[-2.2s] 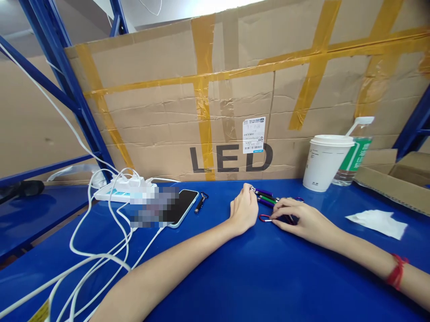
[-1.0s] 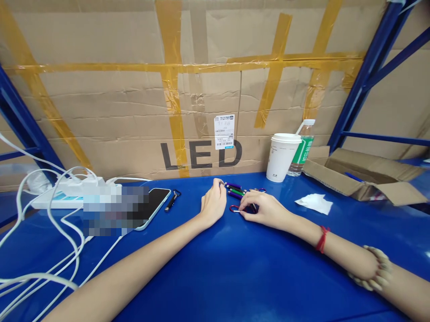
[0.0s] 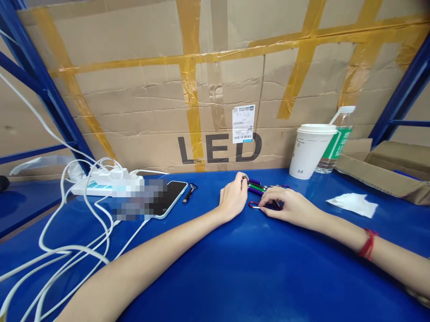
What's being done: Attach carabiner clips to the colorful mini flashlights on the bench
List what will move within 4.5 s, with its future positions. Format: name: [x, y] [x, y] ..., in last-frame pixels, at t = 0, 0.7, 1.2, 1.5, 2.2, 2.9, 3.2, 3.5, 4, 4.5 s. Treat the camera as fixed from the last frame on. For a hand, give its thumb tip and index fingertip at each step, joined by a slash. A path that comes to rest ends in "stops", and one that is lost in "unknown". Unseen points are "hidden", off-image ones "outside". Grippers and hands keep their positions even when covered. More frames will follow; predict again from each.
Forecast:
red mini flashlight with key ring: [244, 180] [258, 189] [261, 189] [261, 187] [262, 186] [263, 189] [265, 189] [266, 193] [267, 198] [266, 192]
left hand: [244, 180]/[249, 181] [263, 193]/[264, 191] [264, 195]/[270, 189] [267, 194]/[267, 187] [262, 190]/[266, 186] [264, 191]/[268, 190] [266, 192]/[269, 193] [267, 196]/[270, 196] [266, 201]/[273, 199] [265, 195]/[269, 197]
right hand: [262, 208]/[259, 210] [267, 193]/[267, 192] [263, 194]/[263, 196] [271, 184]/[272, 189] [268, 186]/[268, 189] [267, 189]/[264, 186] [269, 196]/[267, 195] [271, 197]/[272, 198] [269, 201]/[279, 205] [267, 195]/[273, 200]

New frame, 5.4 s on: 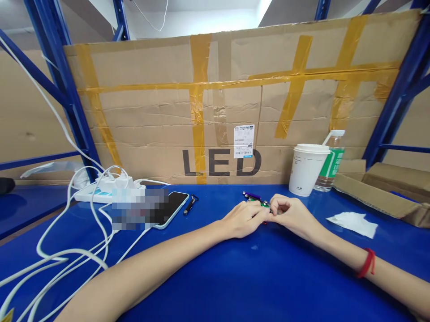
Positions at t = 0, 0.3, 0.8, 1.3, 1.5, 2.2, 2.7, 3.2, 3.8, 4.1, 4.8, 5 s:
red carabiner clip: [262, 220] [262, 220] [262, 220] [257, 218] [263, 202] [265, 205] hidden hidden [264, 199] [264, 199] [257, 199] [256, 199]
left hand: [268, 210]/[262, 224] [267, 205]/[260, 220] [248, 187]/[249, 204] unknown
right hand: [260, 215]/[278, 217] [260, 212]/[285, 216] [257, 218]/[258, 211] [261, 219]/[260, 222] [264, 207]/[262, 208] [263, 209]/[258, 203] [264, 213]/[252, 207] [263, 214]/[263, 221] [268, 200]/[256, 195] [267, 200]/[255, 192] [260, 200]/[249, 191] [259, 200]/[248, 190]

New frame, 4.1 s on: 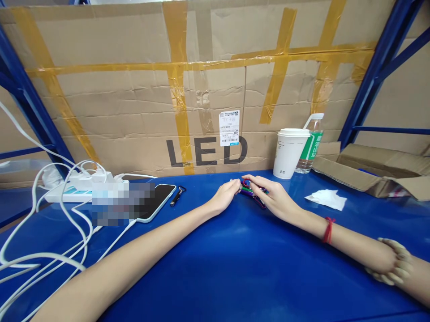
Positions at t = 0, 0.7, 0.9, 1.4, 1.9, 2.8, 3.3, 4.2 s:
red carabiner clip: [245, 183] [237, 184] [237, 184] [237, 184] [239, 184] [237, 192] [236, 197] [248, 198]
right hand: [250, 185]/[239, 178] [243, 186]/[233, 177] [242, 186]/[232, 177] [242, 186]/[231, 177] [243, 189]/[234, 178] [245, 191]/[242, 190] [244, 191]/[240, 189] [248, 191]/[246, 191]

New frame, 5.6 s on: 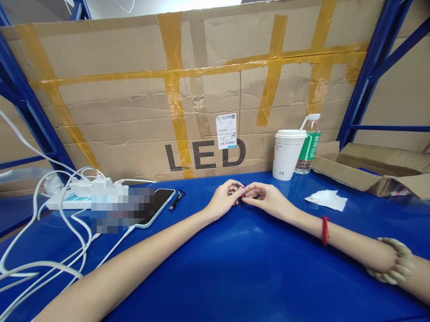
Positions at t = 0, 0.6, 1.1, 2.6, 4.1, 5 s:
red carabiner clip: [243, 198] [249, 201] [251, 205] hidden [248, 200] [258, 198]
left hand: [247, 189]/[244, 188] [241, 182]/[239, 184] [245, 185]/[244, 190] [242, 185]/[244, 193] [244, 187]/[246, 193] [245, 189]/[249, 189]
right hand: [242, 199]/[242, 194] [244, 196]/[246, 196] [247, 195]/[245, 195] [244, 192]/[239, 184] [245, 191]/[242, 190] [248, 187]/[246, 188]

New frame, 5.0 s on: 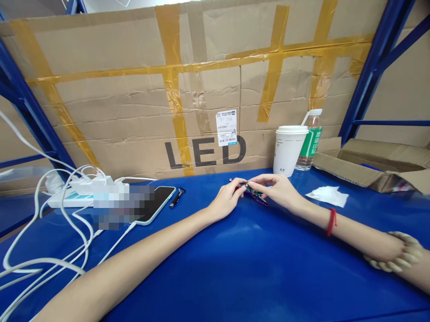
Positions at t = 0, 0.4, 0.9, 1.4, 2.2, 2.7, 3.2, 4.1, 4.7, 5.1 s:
red carabiner clip: [258, 195] [257, 195] [258, 197] [260, 199] [259, 205] [258, 209] [262, 206] [270, 201] hidden hidden
red mini flashlight with key ring: [243, 186] [244, 187] [244, 188] [241, 192] [246, 191] [249, 191] [252, 195] [247, 190] [248, 192] [250, 193]
left hand: [245, 186]/[250, 186] [247, 188]/[253, 187] [246, 190]/[252, 188] [248, 195]/[253, 188] [245, 195]/[254, 192] [245, 196]/[255, 188] [248, 199]/[255, 192] [251, 192]/[256, 184] [251, 195]/[258, 190] [251, 195]/[258, 194]
right hand: [249, 183]/[246, 185] [249, 185]/[247, 186] [249, 186]/[247, 187] [251, 192]/[250, 193] [242, 191]/[235, 178] [239, 196]/[238, 194] [238, 198]/[253, 205] [259, 168]/[244, 178] [253, 176]/[249, 184] [252, 180]/[250, 182]

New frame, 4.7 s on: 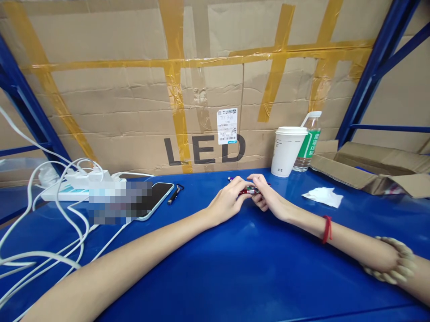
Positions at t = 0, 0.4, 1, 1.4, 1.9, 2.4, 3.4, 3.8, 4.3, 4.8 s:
red mini flashlight with key ring: [247, 191] [249, 191] [251, 190] [253, 189] hidden hidden [238, 188] stops
left hand: [250, 193]/[257, 189] [250, 193]/[257, 193] [249, 193]/[261, 186] [250, 192]/[259, 185] [250, 195]/[260, 195] [247, 196]/[256, 187] [225, 174]/[232, 171] stops
right hand: [252, 175]/[248, 183] [251, 178]/[249, 181] [245, 194]/[247, 179] [242, 198]/[247, 180] [246, 193]/[245, 171] [239, 192]/[237, 202] [239, 186]/[253, 201] [240, 190]/[259, 202] stops

